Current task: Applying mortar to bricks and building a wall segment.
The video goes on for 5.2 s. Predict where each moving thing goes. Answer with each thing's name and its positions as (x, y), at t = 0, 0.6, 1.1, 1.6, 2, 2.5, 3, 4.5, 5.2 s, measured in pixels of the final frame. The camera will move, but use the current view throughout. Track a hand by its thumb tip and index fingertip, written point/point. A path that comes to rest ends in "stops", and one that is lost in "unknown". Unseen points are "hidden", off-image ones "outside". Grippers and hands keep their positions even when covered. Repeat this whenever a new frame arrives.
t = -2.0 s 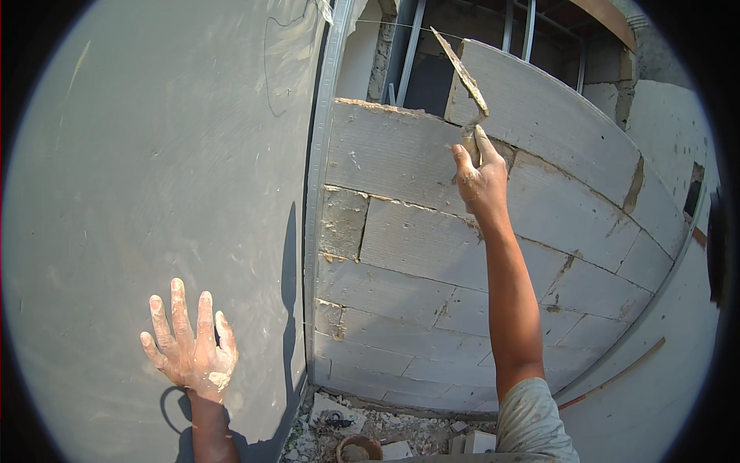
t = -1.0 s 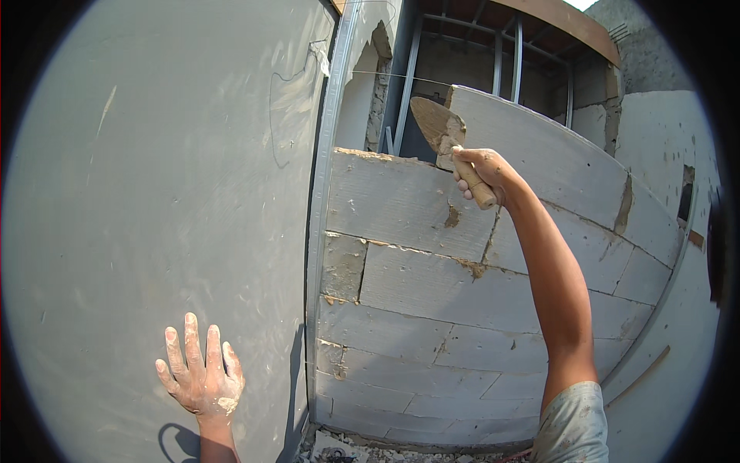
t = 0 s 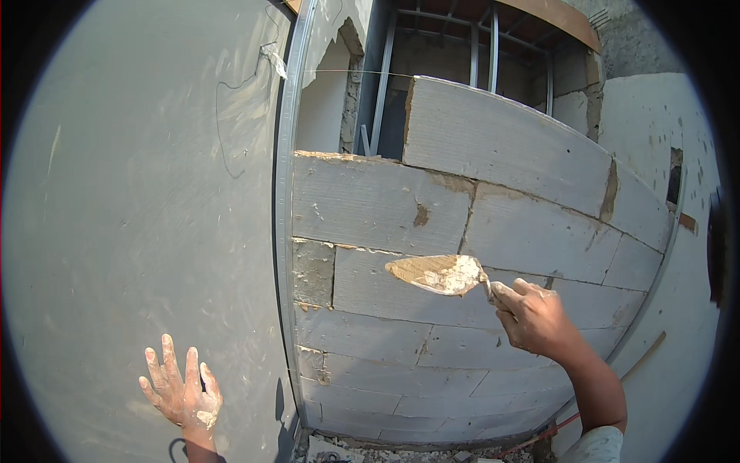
wooden-handled mortar trowel: (460, 277) outside outside outside (388, 409) (431, 166) (440, 116) (405, 97) (425, 130)
left hand: (194, 366)/(188, 354) (184, 418)/(156, 390) unknown
right hand: (506, 312)/(498, 289) outside outside outside (406, 438)/(411, 427) (450, 174)/(454, 184) (452, 109)/(460, 121) (398, 89)/(415, 98) (433, 128)/(441, 141)

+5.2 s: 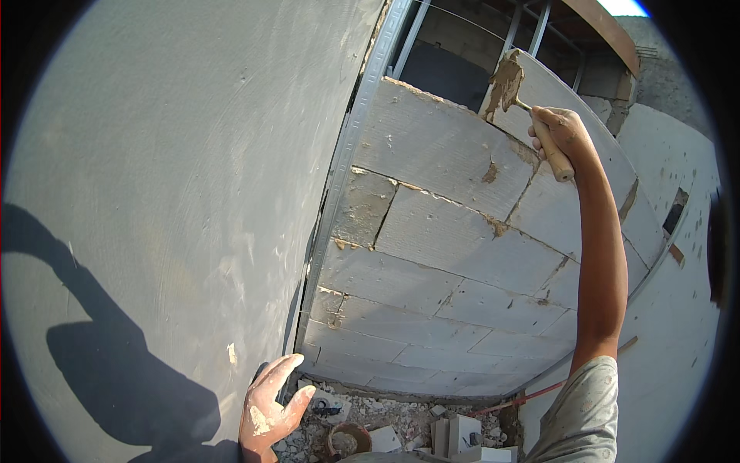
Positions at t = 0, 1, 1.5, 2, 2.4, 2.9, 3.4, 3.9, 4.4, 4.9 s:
wooden-handled mortar trowel: (523, 106) (504, 105) (546, 257) (392, 457) (398, 462) outside (416, 462) outside (348, 450) (367, 456)
short white cut concrete block: (486, 454) (486, 454) (486, 454) (486, 454) (486, 454) (486, 454) (486, 459) (424, 412) (321, 440) (325, 453)
left hand: (309, 389)/(295, 361) (309, 387)/(294, 356) (296, 392)/(284, 362) (308, 437)/(304, 442) (329, 461)/(323, 460) (456, 454)/(450, 449) outside/(491, 450) (416, 429)/(414, 403) (319, 462)/(305, 433) outside/(307, 447)
right hand: (535, 109)/(531, 121) (515, 98)/(515, 110) (566, 267)/(559, 265) (393, 460)/(396, 462) outside outside outside outside outside/(350, 461) outside

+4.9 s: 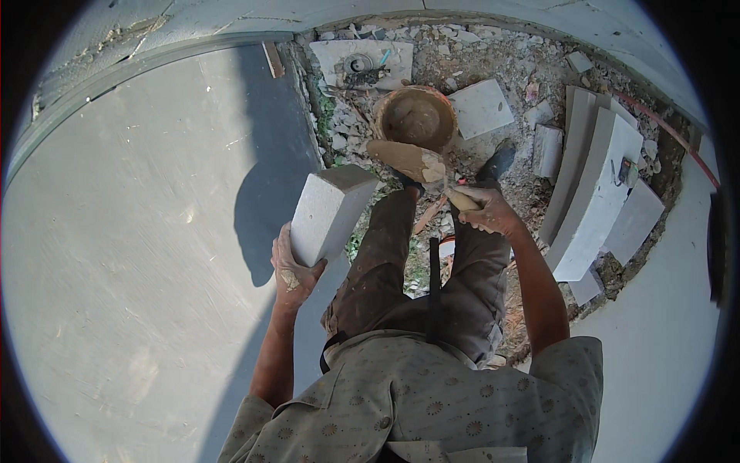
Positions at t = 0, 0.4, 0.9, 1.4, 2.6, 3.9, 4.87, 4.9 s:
wooden-handled mortar trowel: (430, 172) (432, 193) (427, 202) (493, 197) (442, 256) (502, 235) (479, 206) (476, 202)
short white cut concrete block: (331, 212) (327, 204) (326, 210) (360, 166) (367, 150) (366, 161) (360, 191) (358, 190)
left hand: (325, 262)/(292, 222) (325, 250)/(288, 209) (324, 253)/(279, 215) (321, 197)/(338, 190) (326, 188)/(351, 179) (322, 200)/(344, 189) (321, 228)/(343, 218) (318, 228)/(339, 218)
right hand: (463, 219)/(455, 193) (470, 252)/(464, 216) (465, 264)/(460, 219) (463, 260)/(482, 229) (461, 305)/(471, 274) (499, 285)/(505, 259) (485, 227)/(488, 231) (480, 225)/(481, 231)

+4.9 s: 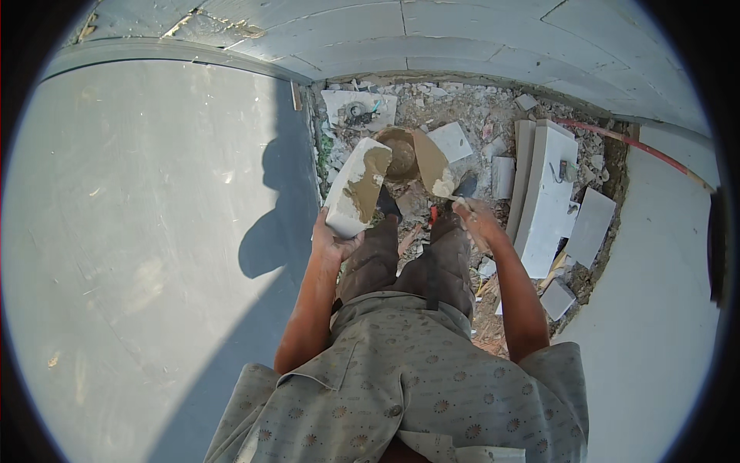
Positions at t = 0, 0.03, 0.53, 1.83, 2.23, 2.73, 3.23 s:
wooden-handled mortar trowel: (442, 181) (439, 178) (399, 184) (420, 226) (439, 151) (394, 168) hidden
short white cut concrete block: (357, 186) (356, 185) (361, 176) (368, 189) (360, 210) (353, 207) (402, 162)
left hand: (328, 207)/(343, 204) (325, 208)/(340, 204) (330, 202)/(347, 196) (350, 192)/(360, 199) (340, 212)/(346, 216) (350, 204)/(362, 206) (396, 164)/(407, 169)
right hand: (449, 203)/(453, 212) (445, 203)/(448, 212) (403, 214)/(405, 220) (453, 237)/(457, 246) (437, 170)/(445, 165) (371, 243)/(353, 217) (441, 189)/(443, 150)

